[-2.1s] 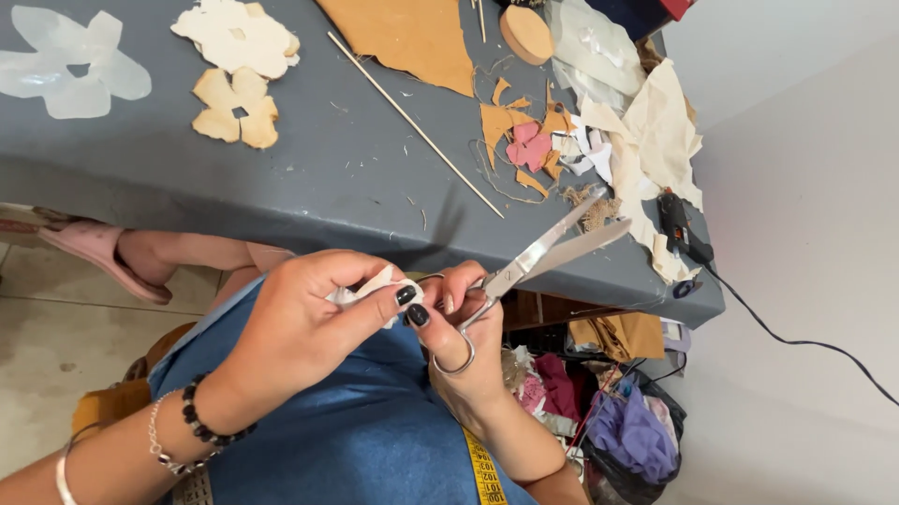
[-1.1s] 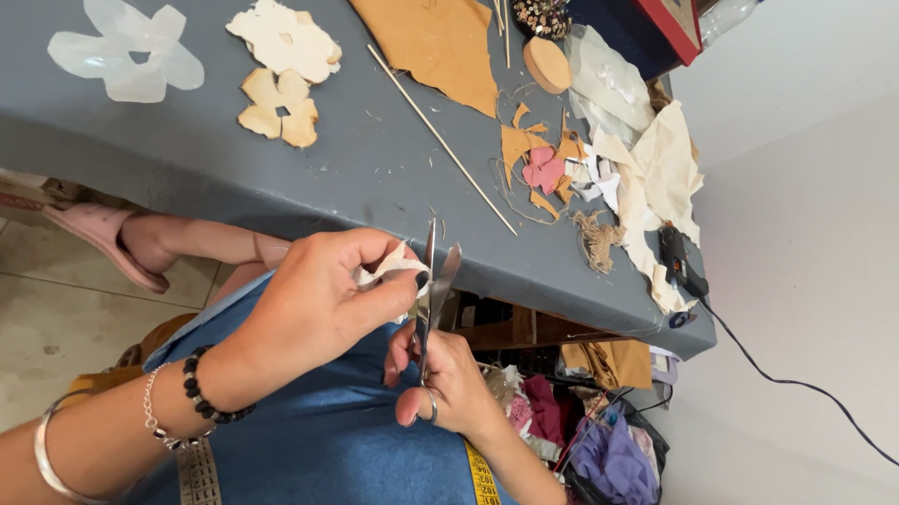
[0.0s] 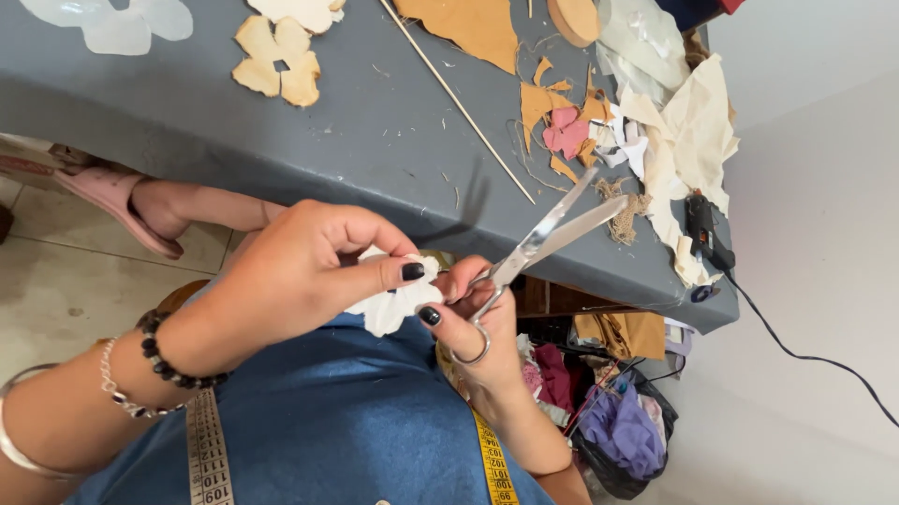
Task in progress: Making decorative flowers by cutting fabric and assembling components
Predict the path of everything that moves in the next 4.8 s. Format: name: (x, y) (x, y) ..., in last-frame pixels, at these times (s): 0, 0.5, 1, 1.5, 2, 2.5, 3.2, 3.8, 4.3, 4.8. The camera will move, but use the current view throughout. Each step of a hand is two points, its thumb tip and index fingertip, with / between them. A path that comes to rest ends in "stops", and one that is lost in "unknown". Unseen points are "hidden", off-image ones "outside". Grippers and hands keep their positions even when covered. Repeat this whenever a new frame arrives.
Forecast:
metal scissors: (523, 255) (437, 294) (436, 278) (447, 272) (570, 135) (562, 96) stops
white fabric flower with pointed petals: (393, 295) (403, 284) (408, 270) (407, 271) (303, 280) (253, 148) (343, 204) (374, 129) (373, 118) (373, 118)
white fabric flower with rounded petals: hidden hidden hidden hidden hidden outside outside outside outside (398, 275)
left hand: (415, 271)/(416, 283) (422, 264)/(422, 276) (423, 265)/(425, 270) (417, 260)/(419, 264) (295, 250)/(316, 248) (217, 84)/(228, 61) (290, 164)/(305, 144) outside outside (363, 291)/(370, 259)
right hand: (424, 312)/(452, 298) (434, 405)/(400, 338) (427, 389)/(406, 342) (426, 380)/(421, 348) (574, 212)/(577, 173) (495, 142)/(480, 88) (354, 158)/(331, 153) (400, 120)/(394, 38) (463, 166)/(482, 121) (402, 287)/(408, 260)

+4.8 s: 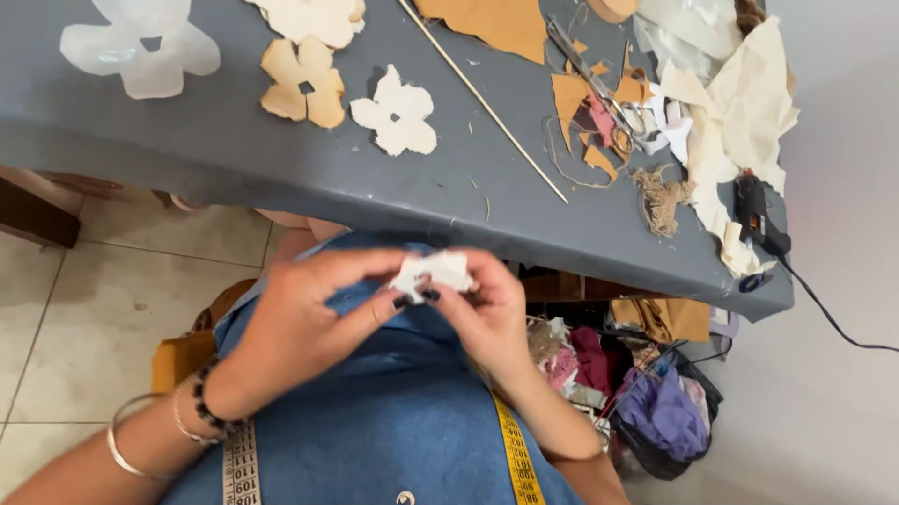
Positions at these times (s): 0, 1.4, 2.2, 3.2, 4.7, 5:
white fabric flower with rounded petals: (430, 276) (401, 320) (384, 317) (373, 313) (391, 346) (396, 339)
left hand: (396, 298)/(401, 267) (385, 318)/(383, 292) (388, 305)/(391, 291) (383, 315)/(381, 309) (387, 308)/(389, 318) (390, 315)/(398, 306)
right hand: (434, 290)/(439, 262) (414, 310)/(413, 299) (412, 310)/(411, 292) (406, 313)/(406, 301) (397, 334)/(405, 323) (402, 329)/(408, 317)

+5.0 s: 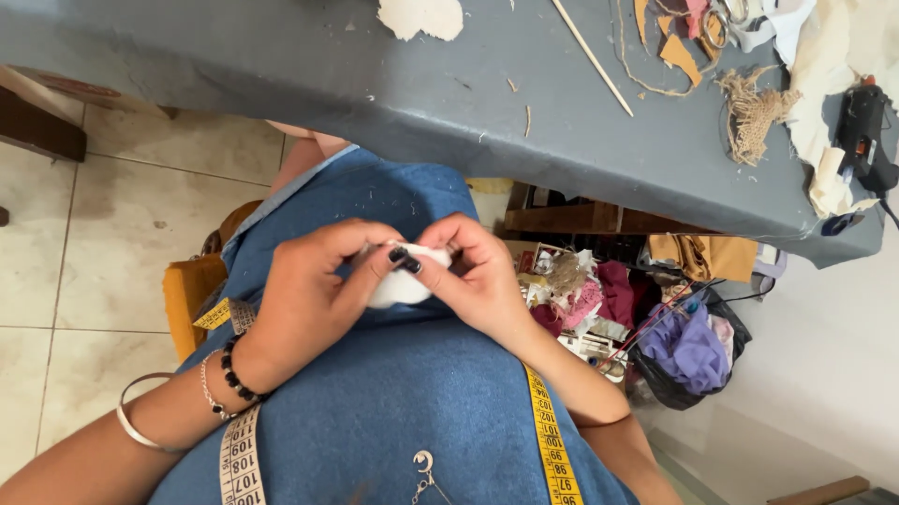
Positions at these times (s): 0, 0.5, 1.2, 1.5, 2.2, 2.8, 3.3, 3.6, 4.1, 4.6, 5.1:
white fabric flower with rounded petals: (405, 275) (406, 276) (410, 265) (394, 258) (398, 271) (400, 276) (401, 281) (402, 274) (406, 293) (404, 275) (411, 276)
left hand: (395, 250)/(404, 240) (396, 248)/(409, 246) (402, 249)/(409, 233) (407, 261)/(411, 235) (402, 263)/(404, 265) (401, 253)/(409, 250) (405, 253)/(410, 254) (405, 258)/(414, 245) (406, 278)/(410, 264) (409, 247)/(417, 237) (408, 247)/(416, 234)
right hand: (412, 265)/(419, 250) (423, 247)/(421, 247) (437, 252)/(434, 242) (430, 252)/(430, 242) (433, 253)/(436, 243) (426, 251)/(423, 244) (435, 248)/(442, 245) (428, 253)/(426, 232) (439, 258)/(440, 249) (429, 255)/(432, 230) (434, 246)/(436, 240)

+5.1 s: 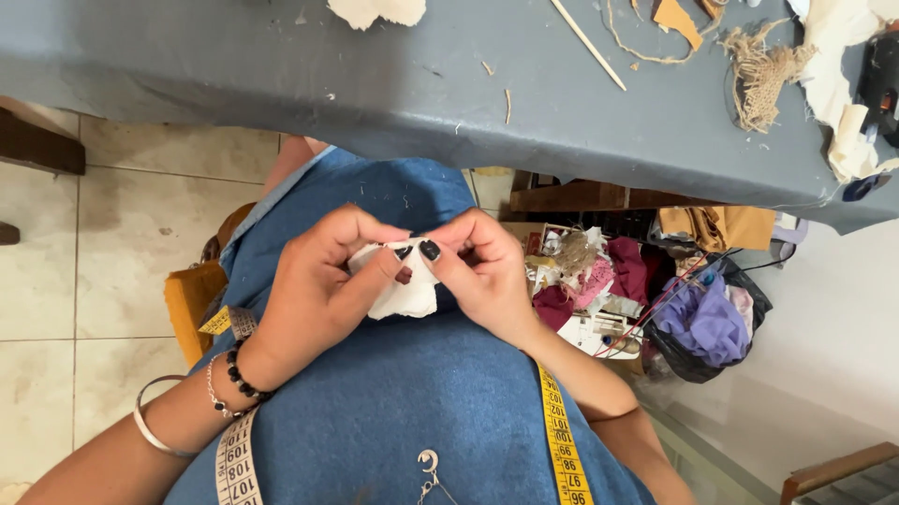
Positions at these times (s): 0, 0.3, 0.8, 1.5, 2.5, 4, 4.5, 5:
metal scissors: outside outside outside outside outside (593, 222) (459, 256) (453, 256)
white fabric flower with rounded petals: (400, 279) (398, 274) (401, 282) (398, 280) (438, 220) (422, 253) (408, 218) (418, 216)
left hand: (394, 250)/(402, 236) (390, 243)/(402, 243) (403, 269)/(415, 250) (401, 260)/(406, 238) (443, 223)/(443, 188) (433, 234)/(440, 228) (420, 217)/(406, 242) (431, 214)/(442, 217)
right hand: (423, 246)/(425, 239) (423, 252)/(427, 240) (425, 269)/(430, 268) (432, 259)/(437, 257) outside (499, 261)/(524, 249) (473, 366)/(446, 292) (466, 364)/(449, 290)

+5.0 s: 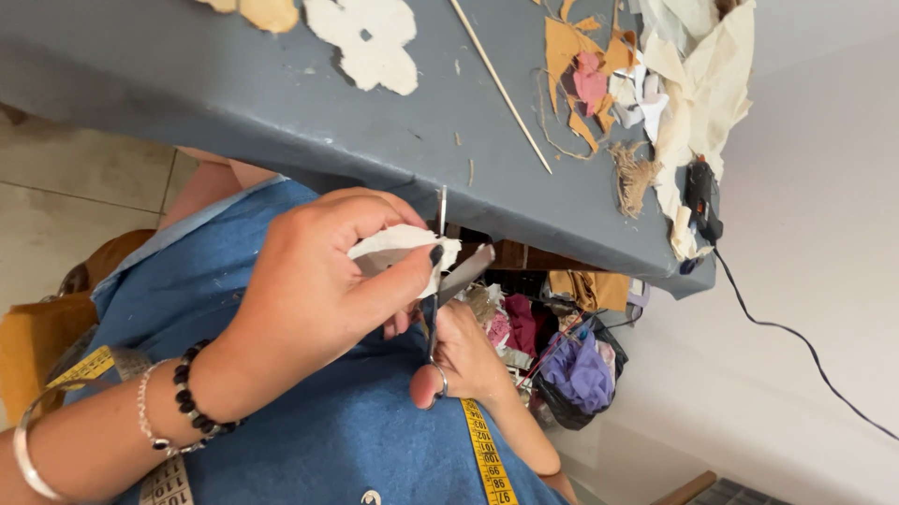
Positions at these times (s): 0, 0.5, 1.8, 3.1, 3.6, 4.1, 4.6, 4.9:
metal scissors: (435, 295) (444, 280) (462, 278) (551, 279) (537, 283) (525, 276) (428, 295) (429, 292)
white fabric flower with rounded petals: (407, 257) (413, 256) (416, 274) (410, 296) (412, 284) (405, 245) (426, 242) (425, 244)
left hand: (422, 256)/(428, 260) (421, 255)/(425, 253) (420, 272)/(413, 288) (427, 298)/(416, 270) (421, 289)/(422, 265) (398, 277)/(397, 234) (409, 281)/(406, 228) (405, 284)/(408, 231)
right hand: (433, 397)/(401, 331) (432, 384)/(399, 331) (431, 373)/(417, 338) (450, 292)/(483, 291) (444, 299)/(472, 295) (475, 301)/(455, 293) (424, 396)/(391, 335) (413, 388)/(398, 340)

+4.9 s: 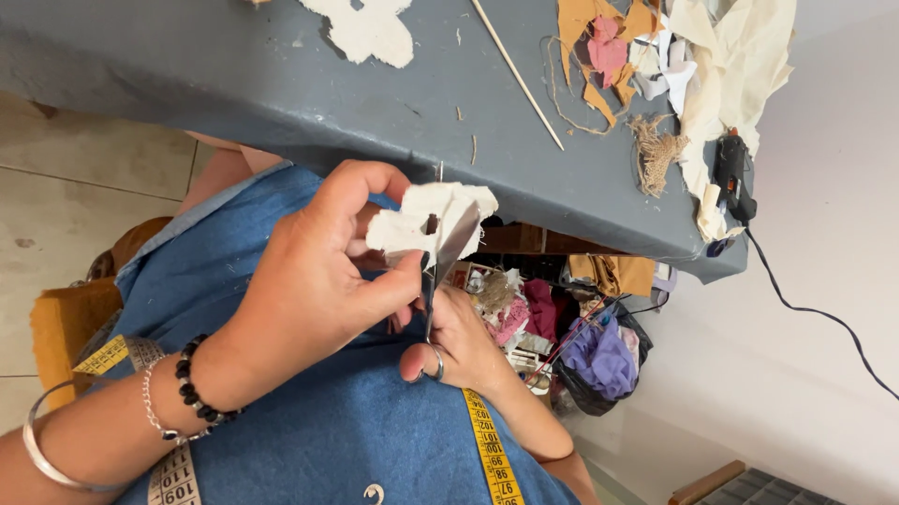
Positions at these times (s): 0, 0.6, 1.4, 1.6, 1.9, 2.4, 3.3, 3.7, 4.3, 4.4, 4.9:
metal scissors: (434, 272) (428, 265) (421, 287) (443, 275) (610, 63) outside (573, 11) outside (452, 200) (447, 184) (446, 149)
white fabric flower with pointed petals: (361, 21) (361, 21) (361, 21) (361, 21) (361, 21) (361, 21) outside outside outside (523, 40) (484, 75)
white fabric flower with rounded petals: (431, 223) (423, 212) (413, 205) (393, 188) (389, 188) (515, 148) (507, 147) stops
left hand: (407, 264)/(408, 209) (394, 256)/(396, 187) (392, 248)/(384, 186) (380, 238)/(373, 161) (381, 242)/(375, 161) (492, 140)/(517, 2) outside outside (450, 8)/outside (443, 58)/(401, 9) (416, 92)/(377, 43)
right hand: (417, 369)/(406, 322) (399, 367)/(414, 328) (408, 394)/(411, 333) (482, 378)/(473, 320) (614, 154)/(626, 95) (622, 12)/outside (616, 97)/(598, 30) (703, 41)/outside (433, 358)/(402, 252) (424, 337)/(401, 240) (390, 284)/(398, 239)

